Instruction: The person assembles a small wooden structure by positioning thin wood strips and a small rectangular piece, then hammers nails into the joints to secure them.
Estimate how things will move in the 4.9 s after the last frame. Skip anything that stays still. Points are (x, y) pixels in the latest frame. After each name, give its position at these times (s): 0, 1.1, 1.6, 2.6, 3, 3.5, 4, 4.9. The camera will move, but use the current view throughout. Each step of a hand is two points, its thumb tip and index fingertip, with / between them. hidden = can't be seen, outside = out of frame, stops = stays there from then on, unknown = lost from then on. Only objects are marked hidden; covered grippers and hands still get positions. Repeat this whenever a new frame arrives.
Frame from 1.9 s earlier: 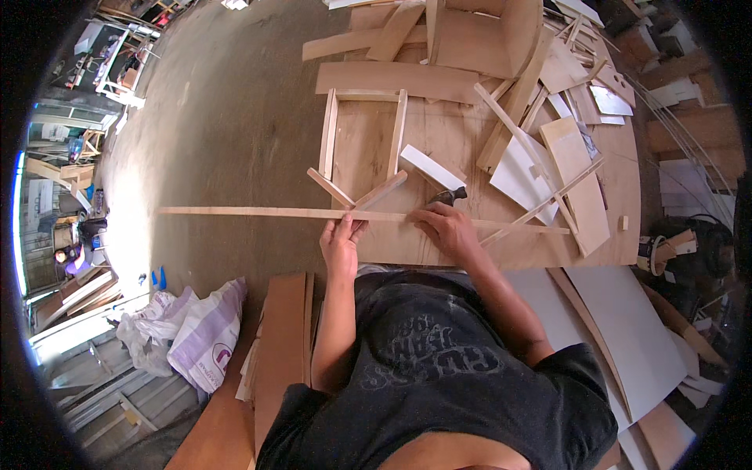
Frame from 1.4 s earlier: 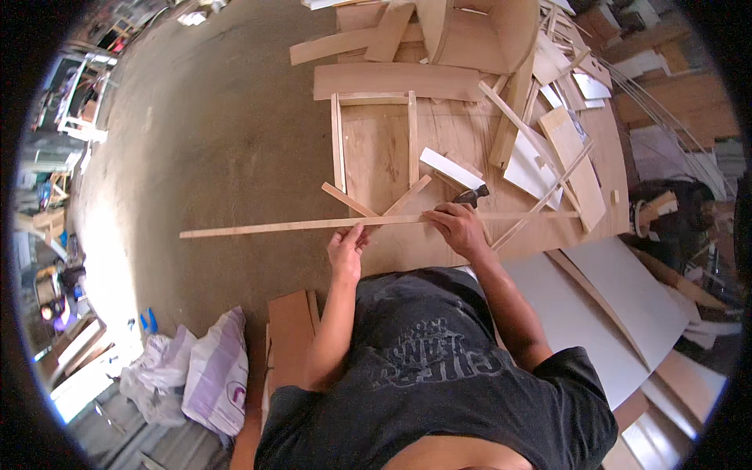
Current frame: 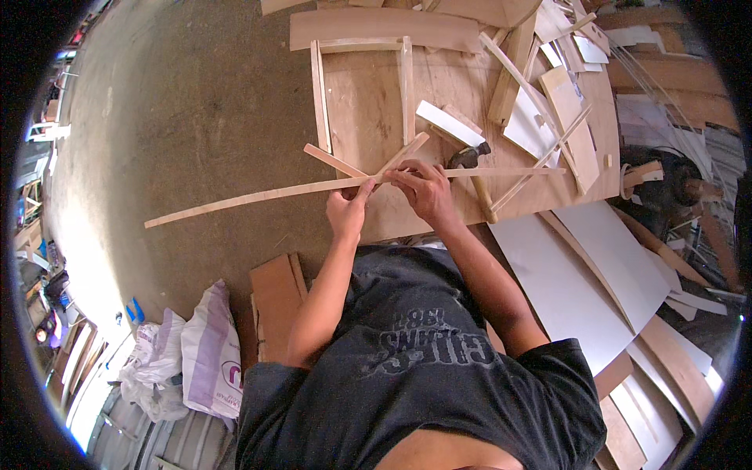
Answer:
long thin wood strip: (370, 180) (363, 179) (367, 181) (369, 181) (371, 179) (373, 175) (380, 173) (451, 152)
left hand: (371, 179)/(364, 180) (377, 189)/(368, 186) (376, 186)/(369, 186) (366, 186)/(359, 178) (367, 181)/(364, 177) (364, 184)/(360, 171) (367, 185)/(367, 168) (464, 157)/(463, 139)
right hand: (399, 185)/(390, 176) (394, 185)/(387, 172) (396, 183)/(387, 173) (392, 184)/(385, 175) (392, 181)/(388, 173) (393, 182)/(388, 170) (397, 178)/(392, 169) (478, 166)/(481, 147)

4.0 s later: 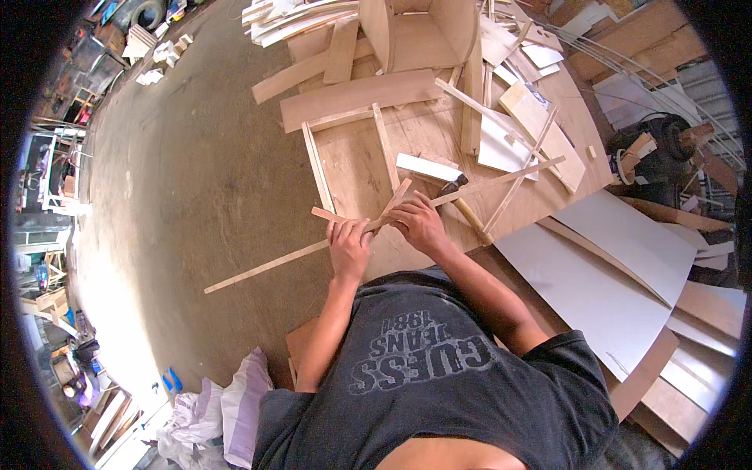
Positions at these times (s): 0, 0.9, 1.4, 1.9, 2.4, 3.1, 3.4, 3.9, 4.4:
long thin wood strip: (378, 223) (432, 191) (487, 172) stops
small metal nail: hidden hidden hidden hidden (539, 104) (551, 115) (545, 117) (528, 139) (497, 179)
left hand: (369, 235)/(366, 221) (442, 191)/(438, 176) (544, 129)/(543, 123) (527, 117)/(520, 111) (531, 109)/(530, 105) (531, 114)/(532, 109) (533, 113)/(533, 109) (536, 125)/(538, 119) (495, 186)/(490, 176)
right hand: (393, 224)/(387, 217) (458, 196)/(457, 179) (562, 133)/(562, 126) (547, 119)/(545, 117) (541, 106)/(541, 106) (551, 117)/(553, 113) (548, 118)/(548, 115) (555, 126)/(553, 119) (502, 183)/(497, 172)

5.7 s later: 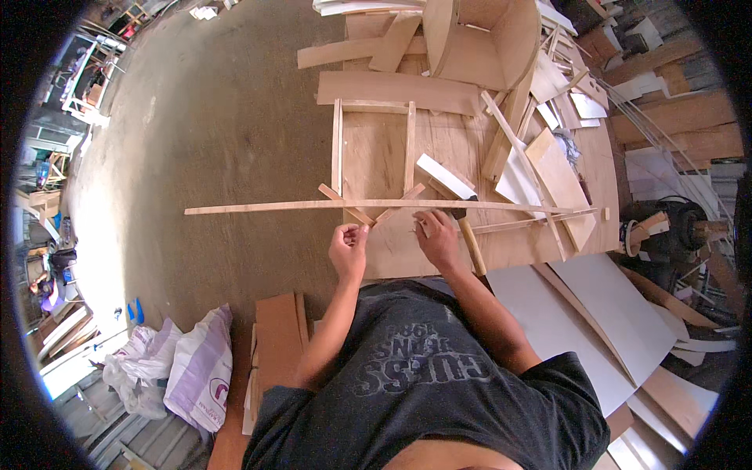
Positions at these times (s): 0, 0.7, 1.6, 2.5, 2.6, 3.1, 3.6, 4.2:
long thin wood strip: (394, 203) (380, 214) (378, 222) (377, 217) (375, 217) (373, 216) stops
left hand: (365, 225)/(356, 228) (359, 216)/(353, 219) (373, 227)/(369, 228) (372, 227)/(364, 229) (375, 228)/(364, 228) (373, 231)/(357, 219) (357, 232)/(326, 168) (363, 221)/(337, 171)
right hand: (418, 227)/(418, 216) (405, 222)/(404, 210) (395, 229)/(390, 218) (385, 224)/(389, 212) stops

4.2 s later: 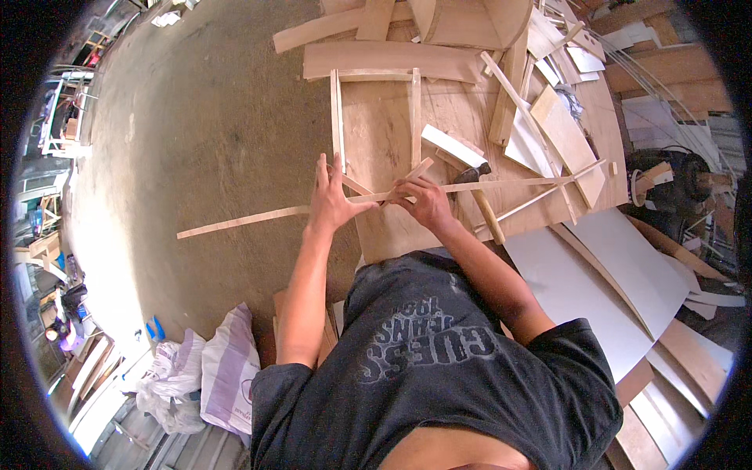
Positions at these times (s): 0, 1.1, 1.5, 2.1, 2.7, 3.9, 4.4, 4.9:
long thin wood strip: (376, 197) (386, 196) (391, 196) (396, 194) (392, 195) (385, 197) (387, 196) (393, 194)
left hand: (373, 204)/(337, 155) (383, 203)/(378, 192) stops
right hand: (395, 201)/(397, 191) (396, 201)/(398, 191) (397, 202)/(397, 193) (444, 224)/(448, 214) (403, 199)/(401, 192) (398, 199)/(396, 195) (398, 200)/(397, 193) (439, 217)/(443, 209)

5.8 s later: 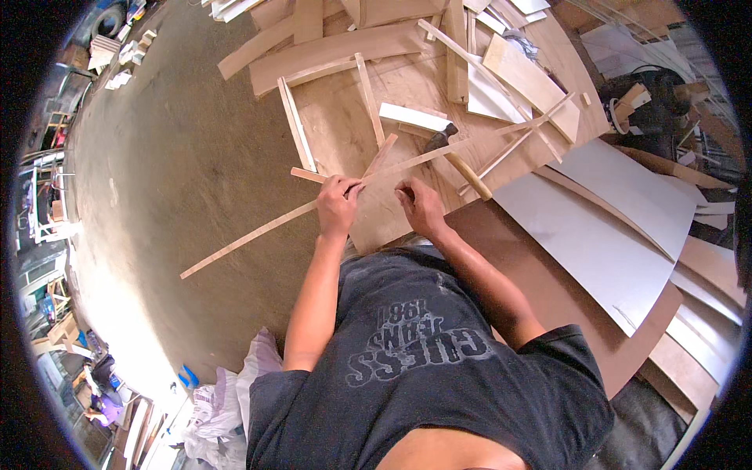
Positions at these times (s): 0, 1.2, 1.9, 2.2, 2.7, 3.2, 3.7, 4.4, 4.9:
claw hammer with wooden handle: (455, 159) (455, 159) (455, 159) (455, 159) (455, 159) (453, 160) (456, 217) (395, 199) (394, 199)
small metal nail: (399, 190) (365, 179) stops
right hand: (398, 194)/(399, 185) (371, 182)/(369, 173) (369, 180)/(369, 174) (369, 181)/(369, 175) (434, 176)/(440, 171) (455, 175)/(462, 164) (451, 225)/(455, 229) (390, 211)/(405, 211) (391, 211)/(405, 210)

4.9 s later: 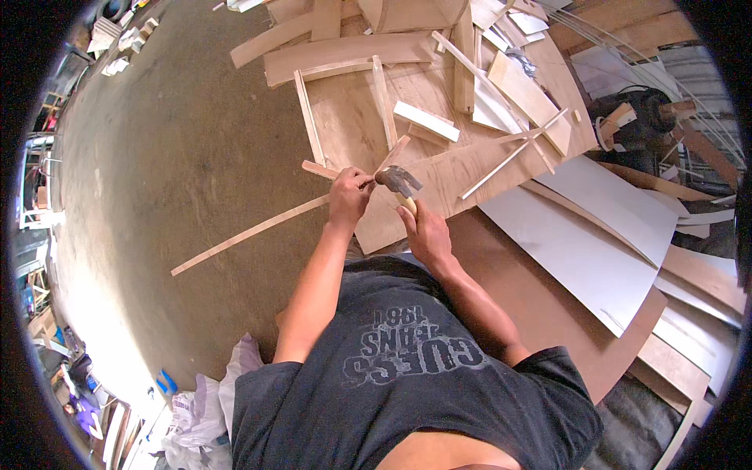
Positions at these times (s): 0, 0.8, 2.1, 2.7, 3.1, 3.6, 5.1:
claw hammer with wooden handle: (405, 197) (411, 194) (406, 202) (410, 207) (402, 212) (398, 220) (401, 202)
right hand: (401, 210)/(413, 210) (406, 206)/(415, 209) (399, 214)/(412, 211) (402, 218)/(415, 217) (402, 227)/(412, 222) (399, 233)/(407, 221) (394, 221)/(404, 214)

